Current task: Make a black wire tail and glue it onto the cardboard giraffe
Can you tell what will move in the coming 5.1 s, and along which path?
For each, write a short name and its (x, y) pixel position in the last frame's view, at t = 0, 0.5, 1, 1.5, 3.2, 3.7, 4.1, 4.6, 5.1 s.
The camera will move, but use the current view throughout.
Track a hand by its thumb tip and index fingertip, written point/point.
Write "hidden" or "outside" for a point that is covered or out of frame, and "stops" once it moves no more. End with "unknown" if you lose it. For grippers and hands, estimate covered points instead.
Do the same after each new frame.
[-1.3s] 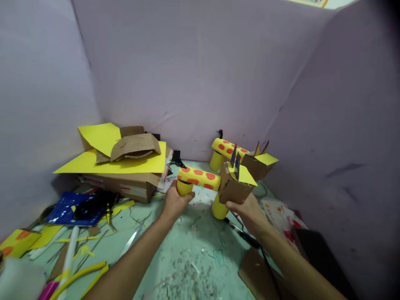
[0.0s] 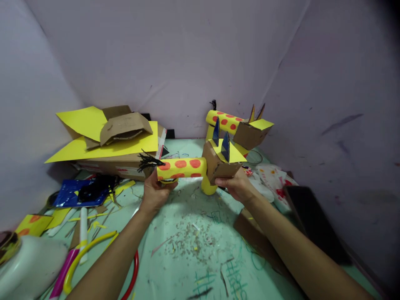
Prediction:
small spotted cardboard giraffe: (201, 168) (200, 169) (199, 170) (198, 169) (196, 135) stops
left hand: (180, 181)/(173, 172) (179, 187)/(175, 175) (178, 187)/(176, 177) (177, 192)/(176, 174) unknown
right hand: (214, 183)/(214, 169) (210, 182)/(210, 160) (208, 183)/(209, 159) (210, 189)/(209, 161) (188, 145)/(214, 128) (192, 145)/(215, 130) (210, 145)/(227, 135) (292, 253)/(310, 232) (266, 256)/(256, 235)

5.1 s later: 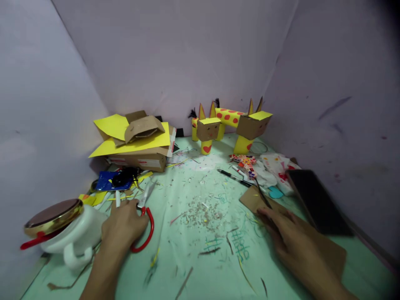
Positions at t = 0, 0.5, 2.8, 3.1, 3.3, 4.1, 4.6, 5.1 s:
plain creased cardboard piece: (144, 127) (144, 127) (135, 120) (161, 172) (189, 203) (207, 218) (220, 205) (210, 207)
cardboard piece with printed symbols: hidden hidden (130, 102) (155, 139) (172, 181) (176, 190) (177, 210) (182, 219)
left hand: (141, 211)/(141, 208) (143, 207)/(141, 200) unknown
right hand: (267, 225)/(258, 209) (186, 265)/(194, 218) (155, 127)/(140, 115) (184, 170)/(163, 154) (194, 222)/(183, 206) (218, 214)/(206, 200) (221, 187)/(212, 196) (215, 190)/(212, 205)

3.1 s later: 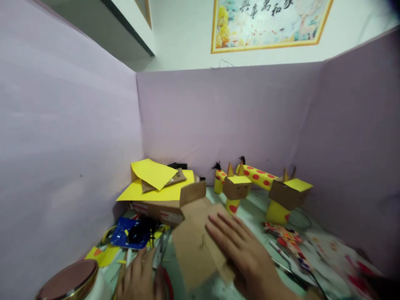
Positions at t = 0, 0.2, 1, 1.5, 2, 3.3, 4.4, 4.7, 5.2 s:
plain creased cardboard piece: (200, 246) outside outside outside outside outside outside outside outside
cardboard piece with printed symbols: (194, 198) (207, 259) (207, 270) outside outside outside outside outside outside
right hand: (224, 247)/(204, 222) outside outside (280, 293)/outside (264, 290)/outside (263, 297)/(252, 281) outside/(232, 274) outside/(231, 271) outside/(264, 266)

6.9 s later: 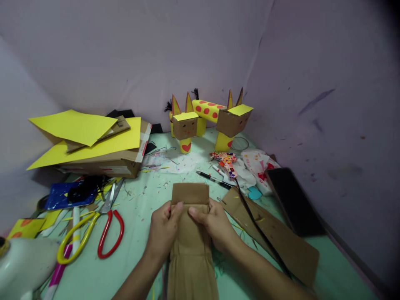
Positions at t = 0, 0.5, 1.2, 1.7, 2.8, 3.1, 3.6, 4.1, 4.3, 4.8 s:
plain creased cardboard piece: (203, 192) (170, 170) (178, 178) (154, 174) (155, 181) stops
cardboard piece with printed symbols: (191, 240) (169, 200) (184, 193) (186, 198) (188, 215) (187, 215) (189, 219) (191, 231) (190, 229) (186, 221)
left hand: (184, 206)/(182, 215) (166, 194)/(164, 195) (166, 205)/(168, 193) (162, 211)/(172, 188) (185, 265)/(196, 255) (185, 261)/(196, 252) (177, 269)/(193, 248) (182, 262)/(194, 249) (183, 260)/(194, 252) (181, 239)/(187, 241)
right hand: (188, 208)/(188, 199) (173, 252)/(167, 215) (179, 231)/(174, 205) (198, 211)/(196, 200) (205, 252)/(195, 246) (207, 251)/(193, 244) (212, 258)/(195, 250) (208, 257)/(193, 242) (205, 248)/(192, 239) (204, 236)/(192, 236)

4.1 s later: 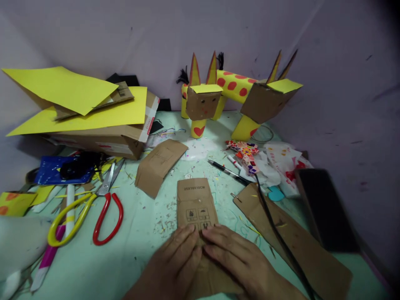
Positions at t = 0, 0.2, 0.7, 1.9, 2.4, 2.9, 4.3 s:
cardboard piece with printed symbols: (200, 229) (199, 226) (196, 218) (200, 229) (201, 230) (199, 225) (199, 233)
left hand: (188, 264)/(202, 250) (189, 260)/(201, 252) (188, 238)/(196, 241) (187, 236)/(199, 228) (193, 232)/(199, 235) (191, 227)/(192, 240) (188, 225)/(195, 228)
right hand: (221, 264)/(203, 243) (218, 253)/(201, 239) (217, 239)/(203, 237) (207, 229)/(200, 230) (210, 235)/(200, 219) (208, 234)/(197, 231) (206, 229)/(196, 229)

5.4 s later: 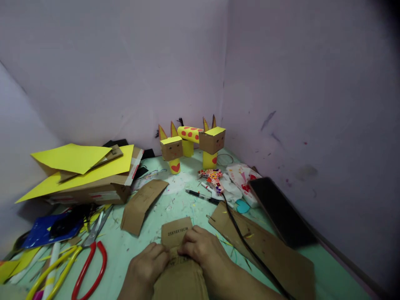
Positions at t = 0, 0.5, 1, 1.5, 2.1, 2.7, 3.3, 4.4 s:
cardboard piece with printed symbols: (179, 260) (179, 257) (181, 253) (181, 251) (180, 267) (179, 263) (181, 270) (183, 262)
left hand: (164, 255)/(172, 261) (166, 262)/(172, 261) (168, 262)/(172, 268) (170, 264)/(169, 269) (169, 264)/(174, 270) (166, 254)/(176, 254) (171, 260)/(179, 254) (170, 258)/(176, 259)
right hand: (181, 257)/(179, 258) (187, 266)/(181, 258) (188, 251)/(187, 259) (188, 254)/(190, 260) (185, 254)/(183, 260) (183, 250)/(179, 252) (182, 254)/(177, 253) (191, 255)/(188, 254)

